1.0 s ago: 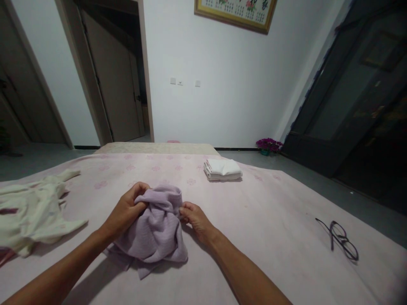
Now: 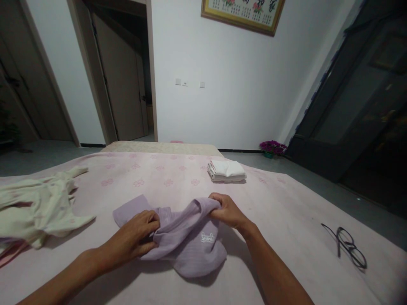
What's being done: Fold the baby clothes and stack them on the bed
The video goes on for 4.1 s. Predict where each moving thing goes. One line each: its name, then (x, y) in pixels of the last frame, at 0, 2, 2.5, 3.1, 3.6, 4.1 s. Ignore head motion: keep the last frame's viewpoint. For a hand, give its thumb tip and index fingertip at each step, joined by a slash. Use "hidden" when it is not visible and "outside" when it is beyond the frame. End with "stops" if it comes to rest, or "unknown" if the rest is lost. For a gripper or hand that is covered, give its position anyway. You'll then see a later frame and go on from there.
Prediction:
lilac ribbed long-sleeve baby shirt: (183, 237) (172, 237) (171, 234) stops
left hand: (156, 242)/(159, 237) (131, 189)/(131, 189) (152, 195)/(155, 188) (165, 209)/(167, 198) (165, 209)/(167, 198) (164, 200)/(166, 199)
right hand: (212, 216)/(211, 212) (204, 187)/(204, 181) (211, 188)/(213, 181) (238, 187)/(233, 183) (249, 183)/(247, 184) (210, 182)/(208, 184)

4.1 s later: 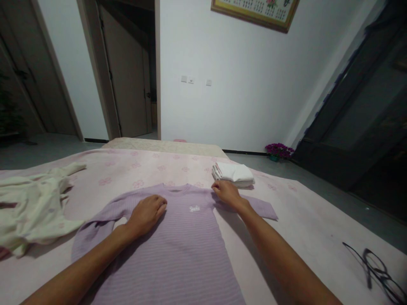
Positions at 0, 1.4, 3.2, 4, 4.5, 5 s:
left hand: (164, 206)/(166, 204) (177, 205)/(177, 193) unknown
right hand: (215, 188)/(213, 189) (238, 205)/(241, 196) (189, 220)/(188, 208) stops

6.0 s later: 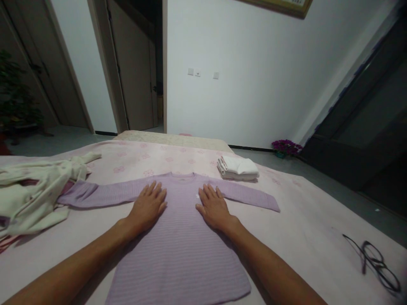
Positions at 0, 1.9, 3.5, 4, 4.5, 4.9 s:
left hand: (165, 204)/(166, 192) (176, 185)/(171, 176) (64, 189)/(65, 190) unknown
right hand: (196, 205)/(199, 190) (191, 182)/(195, 175) (194, 182)/(198, 174) (194, 182)/(198, 174) (203, 177)/(205, 173) (233, 192)/(236, 184)

